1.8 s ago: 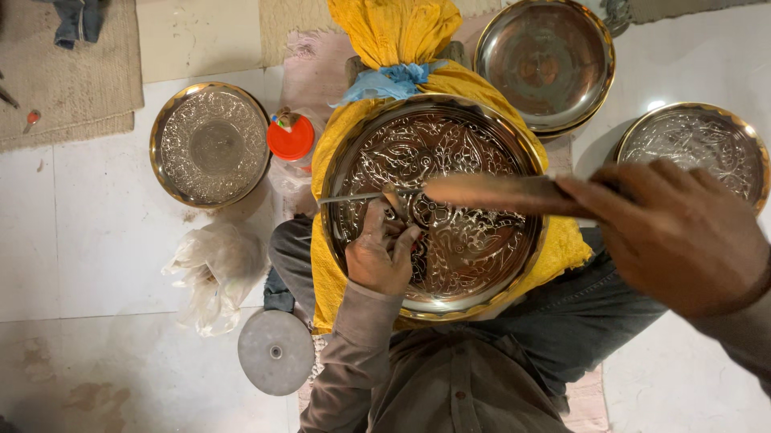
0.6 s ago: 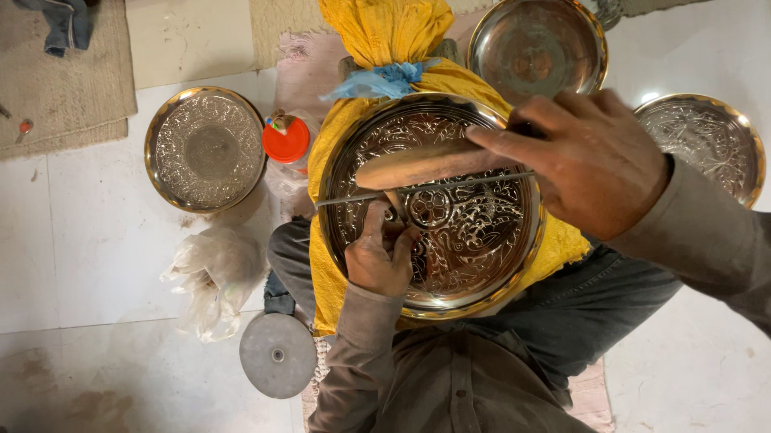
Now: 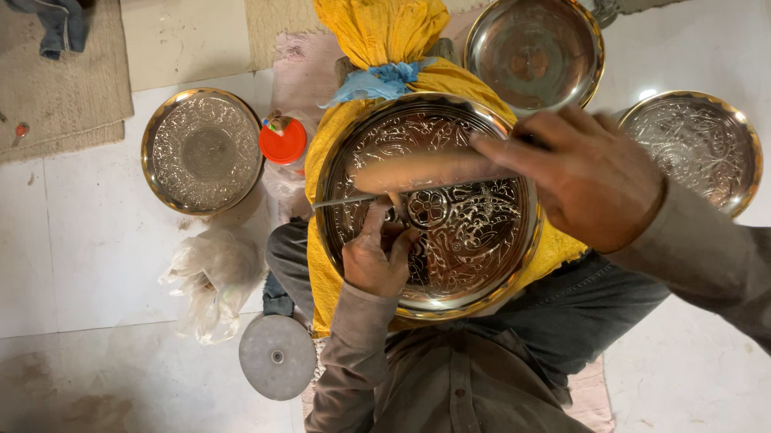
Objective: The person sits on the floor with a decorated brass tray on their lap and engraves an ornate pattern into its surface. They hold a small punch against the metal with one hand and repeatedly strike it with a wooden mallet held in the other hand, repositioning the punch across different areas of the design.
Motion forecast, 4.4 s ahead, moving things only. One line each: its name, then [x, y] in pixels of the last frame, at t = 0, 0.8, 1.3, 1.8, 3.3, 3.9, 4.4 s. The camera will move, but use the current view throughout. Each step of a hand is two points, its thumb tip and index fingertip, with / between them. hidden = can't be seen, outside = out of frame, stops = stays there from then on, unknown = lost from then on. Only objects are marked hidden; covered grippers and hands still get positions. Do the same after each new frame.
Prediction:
wooden mallet stick: [448, 167] [477, 147] [548, 159] [508, 181] [529, 213] [546, 207] [534, 220]
small engraving punch: [396, 206] [390, 202] [354, 206] [394, 197] [452, 224] stops
left hand: [406, 233]/[396, 199] [405, 221]/[397, 198] [385, 228]/[365, 203] [409, 226]/[397, 198] [437, 256]/[454, 210] [436, 255]/[450, 209] [435, 260]/[453, 215]
right hand: [532, 183]/[480, 139] [552, 174]/[522, 126] [564, 232]/[573, 181] [544, 234]/[546, 178] [567, 260]/[563, 206] [563, 267]/[570, 211] [566, 266]/[566, 217]

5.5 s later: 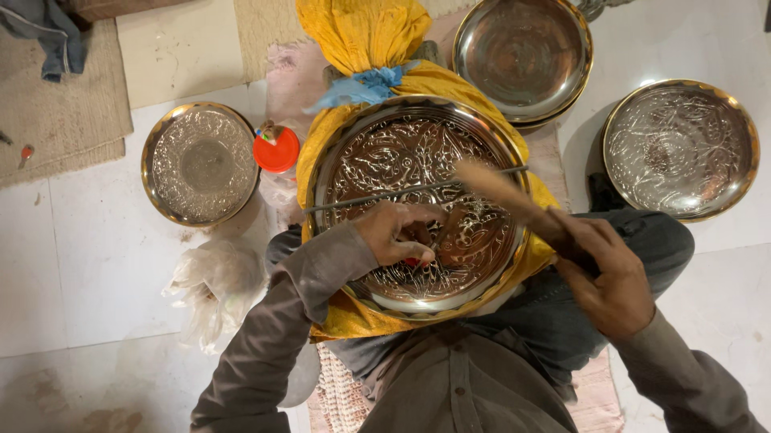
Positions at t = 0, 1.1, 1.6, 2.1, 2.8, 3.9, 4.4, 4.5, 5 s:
wooden mallet stick: [530, 212] [549, 193] [513, 219] [513, 216] [551, 197] [527, 216] [533, 212] [536, 206] [513, 219]

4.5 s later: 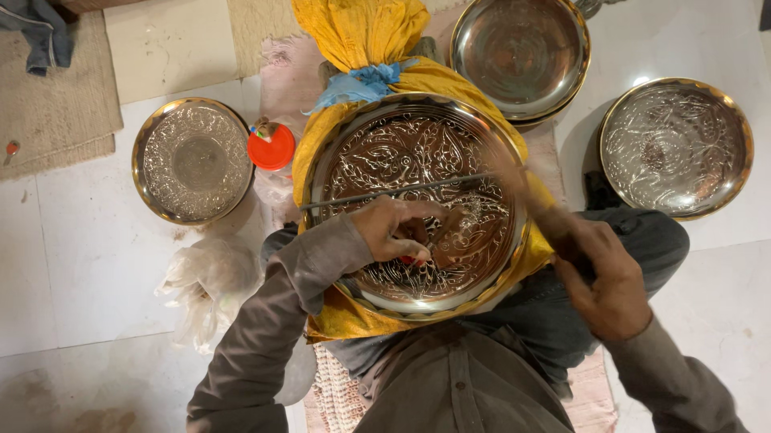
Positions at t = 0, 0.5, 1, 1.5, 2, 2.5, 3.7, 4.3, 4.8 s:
wooden mallet stick: [534, 204] [510, 218] [509, 217] [509, 217] [511, 218] [519, 219] [526, 218] [545, 211] [513, 221]
right hand: [558, 263]/[560, 212] [559, 265]/[552, 220] [556, 264]/[550, 222] [560, 266]/[552, 222] [558, 265]/[555, 222] [556, 268]/[557, 219] [556, 266]/[561, 219] [553, 270]/[565, 223] [556, 272]/[552, 228]

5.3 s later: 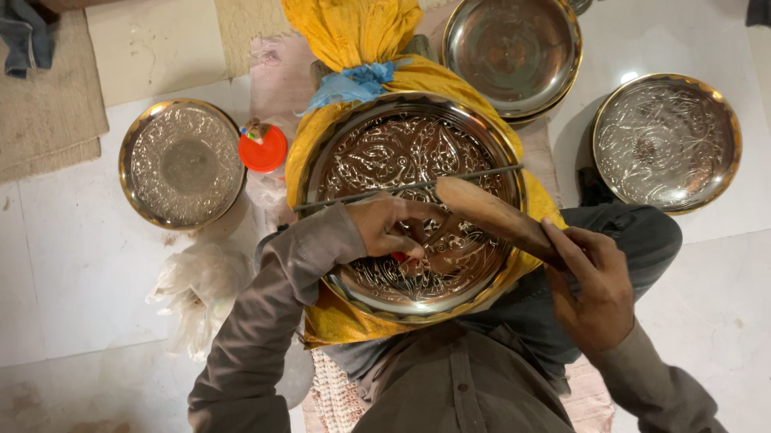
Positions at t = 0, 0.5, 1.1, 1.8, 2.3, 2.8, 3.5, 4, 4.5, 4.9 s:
wooden mallet stick: [505, 221] [521, 220] [519, 212] [484, 216] [440, 161] [414, 165] [408, 168] [413, 167] [410, 165] [420, 167]
small engraving punch: [442, 231] [441, 207] [410, 211] [363, 218] [364, 216] [367, 216] stops
left hand: [415, 255]/[452, 219] [427, 246]/[445, 195] [412, 246]/[419, 199] [390, 240]/[367, 220] [386, 239]/[363, 213] [388, 239]/[356, 205] [388, 239]/[366, 211] [390, 241]/[360, 204] [388, 241]/[361, 207] [393, 239]/[371, 214]
right hand: [550, 270]/[548, 228] [547, 271]/[556, 221] [542, 268]/[553, 215] [554, 227]/[514, 194] [530, 179]/[471, 131] [501, 165]/[431, 137] [498, 167]/[428, 139] [497, 184]/[436, 144] [502, 174]/[439, 135] [503, 181]/[444, 141]

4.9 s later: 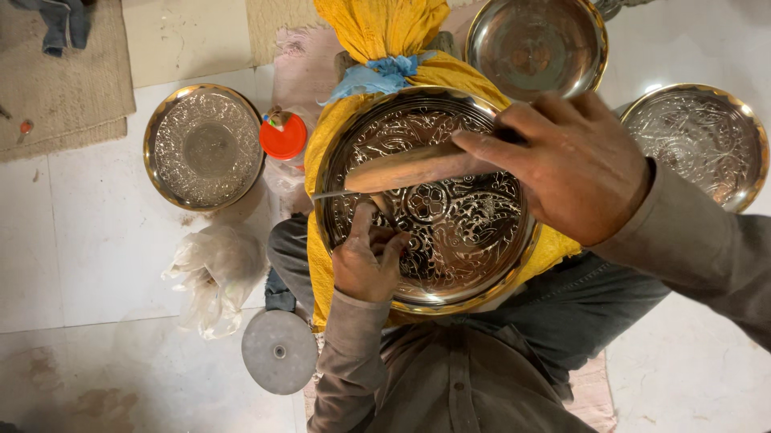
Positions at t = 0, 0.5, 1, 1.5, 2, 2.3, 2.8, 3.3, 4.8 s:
wooden mallet stick: [436, 162] [438, 163] [431, 159] [427, 131] [424, 154] [441, 161] [435, 162] [430, 160] [441, 135]
right hand: [518, 181]/[462, 138] [517, 182]/[461, 138] [519, 175]/[470, 131] [507, 163]/[475, 104] [512, 175]/[458, 128] [523, 180]/[472, 140] [522, 171]/[476, 135] [510, 177]/[469, 132] [513, 173]/[487, 115]

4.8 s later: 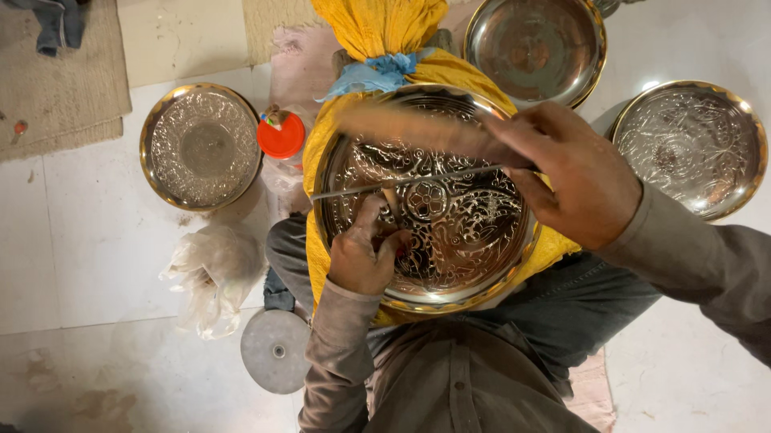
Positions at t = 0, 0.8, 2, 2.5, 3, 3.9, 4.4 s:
wooden mallet stick: [440, 133] [442, 139] [453, 161] [505, 159] [526, 244] [536, 176] [540, 180]
small engraving punch: [393, 202] [395, 201] [398, 200] [361, 192] [437, 211] stops
left hand: [398, 235]/[392, 205] [392, 236]/[393, 198] [405, 235]/[391, 196] [388, 218]/[360, 175] [430, 245]/[436, 195] [424, 245]/[435, 192] [423, 242]/[436, 193]
right hand: [513, 171]/[486, 112] [516, 178]/[486, 126] [526, 185]/[484, 139] [545, 215]/[546, 152] [570, 286]/[561, 233] [569, 238]/[575, 182] [561, 242]/[571, 187]

